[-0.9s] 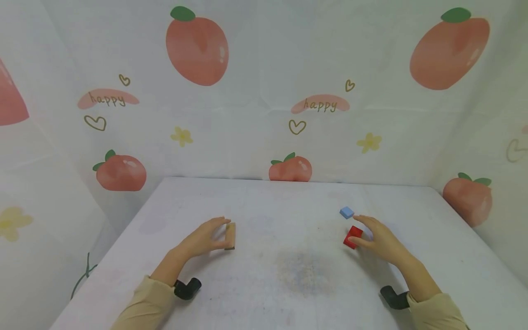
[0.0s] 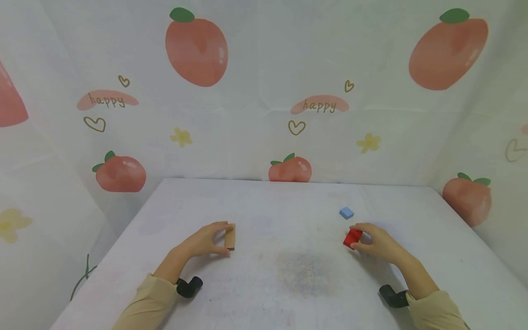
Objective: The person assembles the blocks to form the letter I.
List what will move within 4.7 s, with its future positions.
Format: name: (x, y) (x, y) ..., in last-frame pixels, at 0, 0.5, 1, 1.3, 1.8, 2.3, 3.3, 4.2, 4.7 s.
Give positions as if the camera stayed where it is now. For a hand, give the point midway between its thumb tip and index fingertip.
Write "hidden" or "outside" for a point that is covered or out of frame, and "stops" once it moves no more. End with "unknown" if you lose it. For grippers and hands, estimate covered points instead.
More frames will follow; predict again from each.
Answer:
plain wooden rectangular block: (230, 237) (230, 237) (230, 237) (232, 238) (241, 238) (250, 238) (263, 241) (273, 240) (281, 240)
left hand: (228, 241) (227, 241) (228, 241) (230, 243) (239, 243) (248, 245) (262, 247) (272, 247) (281, 246)

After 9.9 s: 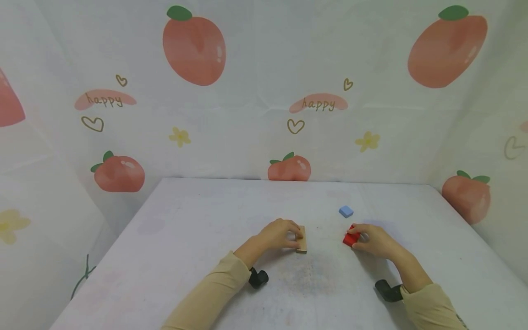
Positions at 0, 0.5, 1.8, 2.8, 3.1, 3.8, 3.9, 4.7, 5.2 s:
red rectangular block: (351, 237) (351, 237) (352, 236) (352, 236) (352, 235) (350, 233) (349, 233) (341, 233) (338, 233)

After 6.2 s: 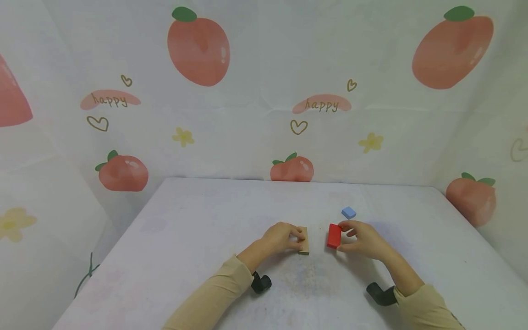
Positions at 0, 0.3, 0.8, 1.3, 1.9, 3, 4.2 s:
red rectangular block: (334, 236) (333, 236) (331, 237) (330, 238) (328, 239) (324, 243) (316, 254)
right hand: (336, 241) (335, 241) (334, 242) (332, 243) (330, 244) (326, 247) (317, 257)

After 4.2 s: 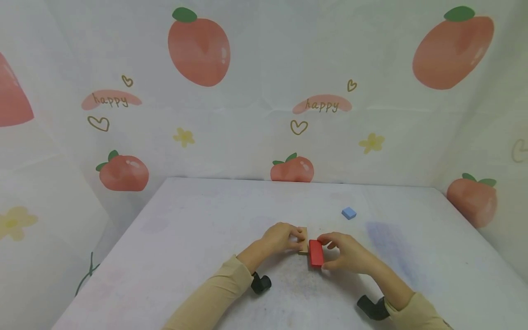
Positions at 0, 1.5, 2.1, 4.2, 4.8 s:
red rectangular block: (316, 254) (311, 262) (310, 265) (306, 269) (306, 268)
right hand: (317, 257) (313, 265) (312, 268) (307, 271) (307, 271)

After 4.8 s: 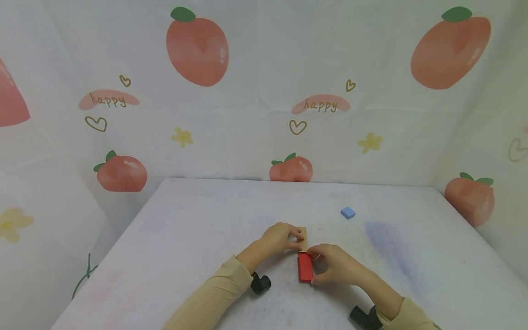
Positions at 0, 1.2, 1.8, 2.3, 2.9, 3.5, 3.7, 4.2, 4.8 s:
left hand: (301, 246) (301, 246) (301, 246) (301, 247) (301, 247) (302, 246) (304, 248) (305, 257) (303, 259)
right hand: (307, 271) (306, 270) (306, 269) (306, 268) (307, 268) (308, 265) (310, 263) (317, 252) (333, 232)

